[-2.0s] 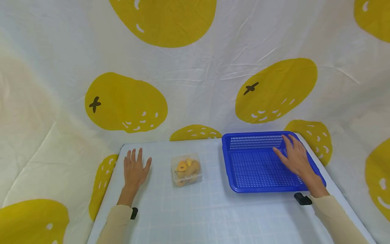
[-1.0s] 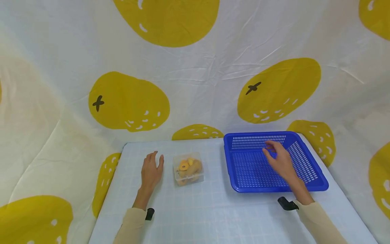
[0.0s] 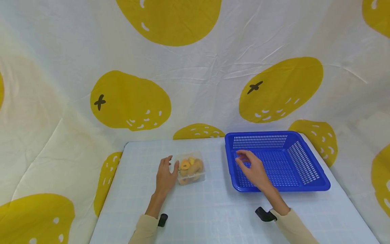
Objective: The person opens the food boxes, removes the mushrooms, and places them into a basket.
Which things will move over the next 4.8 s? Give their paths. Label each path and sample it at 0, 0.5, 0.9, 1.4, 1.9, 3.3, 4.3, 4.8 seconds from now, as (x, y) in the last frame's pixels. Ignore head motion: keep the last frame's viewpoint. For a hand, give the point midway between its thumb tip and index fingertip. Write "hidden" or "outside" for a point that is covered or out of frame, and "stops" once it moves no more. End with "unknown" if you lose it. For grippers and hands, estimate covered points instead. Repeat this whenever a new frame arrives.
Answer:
left hand: (174, 161) (177, 161) (179, 165) (181, 170) stops
right hand: (237, 158) (222, 163) (210, 167) (201, 169) (198, 175) (195, 177) (192, 181) (189, 179)

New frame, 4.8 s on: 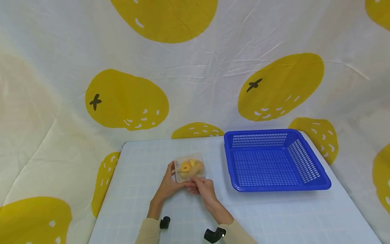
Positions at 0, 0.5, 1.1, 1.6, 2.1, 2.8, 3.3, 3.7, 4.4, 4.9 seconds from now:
left hand: (181, 173) (181, 172) (181, 173) (182, 173) (179, 172) (175, 166) (174, 166) (174, 166) (174, 164) (174, 162)
right hand: (188, 180) (189, 180) (188, 173) (200, 162) (199, 154) (197, 147) (196, 139) (197, 140) (198, 146) (193, 154)

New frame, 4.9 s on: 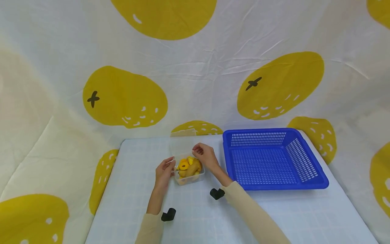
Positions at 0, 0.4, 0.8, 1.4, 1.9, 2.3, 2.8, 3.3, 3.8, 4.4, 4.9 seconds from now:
large tan mushroom: (194, 167) (194, 167) (192, 169) (193, 163) (207, 156) (217, 152) (231, 145) (237, 145) (237, 152) (236, 155) (235, 155)
right hand: (192, 152) (190, 167) (190, 171) (193, 165) (207, 157) (218, 152) (232, 145) (239, 144) (239, 152) stops

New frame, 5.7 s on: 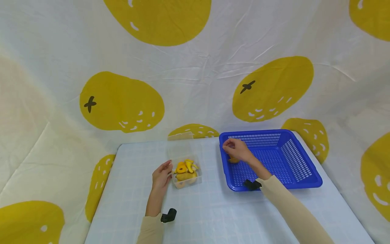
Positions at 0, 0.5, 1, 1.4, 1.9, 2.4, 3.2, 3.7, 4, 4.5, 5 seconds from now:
small yellow chanterelle mushroom: (189, 166) (189, 166) (189, 166) (189, 166) (188, 165) (186, 163) (198, 156) (207, 150) (213, 147) (231, 145) (243, 148)
right hand: (224, 148) (207, 152) (190, 160) (186, 165) (186, 167) (187, 168) (201, 161) (210, 155) (217, 153) (234, 150) (246, 153)

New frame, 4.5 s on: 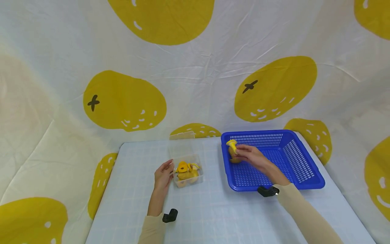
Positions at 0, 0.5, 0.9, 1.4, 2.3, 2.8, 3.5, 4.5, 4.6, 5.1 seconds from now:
small yellow chanterelle mushroom: (233, 145) (245, 148) (244, 154) stops
large tan mushroom: (187, 176) (187, 176) (187, 176) (187, 176) (187, 176) (187, 176) (184, 175) (192, 166) (194, 163) (203, 155)
right hand: (236, 150) (248, 153) (246, 161) (245, 161) (217, 150) (199, 157) (184, 173) (190, 164) (192, 160) (204, 149)

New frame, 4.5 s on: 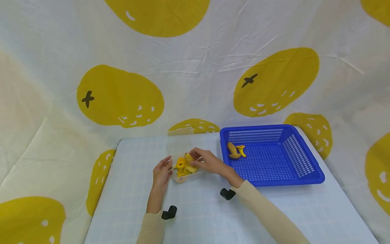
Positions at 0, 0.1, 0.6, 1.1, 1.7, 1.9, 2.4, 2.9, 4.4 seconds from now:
large tan mushroom: (190, 163) (192, 160) (201, 152) (216, 148) (235, 153) (238, 156) (239, 167) (236, 168) (236, 170)
right hand: (188, 161) (190, 157) (202, 146) (218, 142) (238, 147) (241, 151) (239, 162) (237, 163) (211, 149)

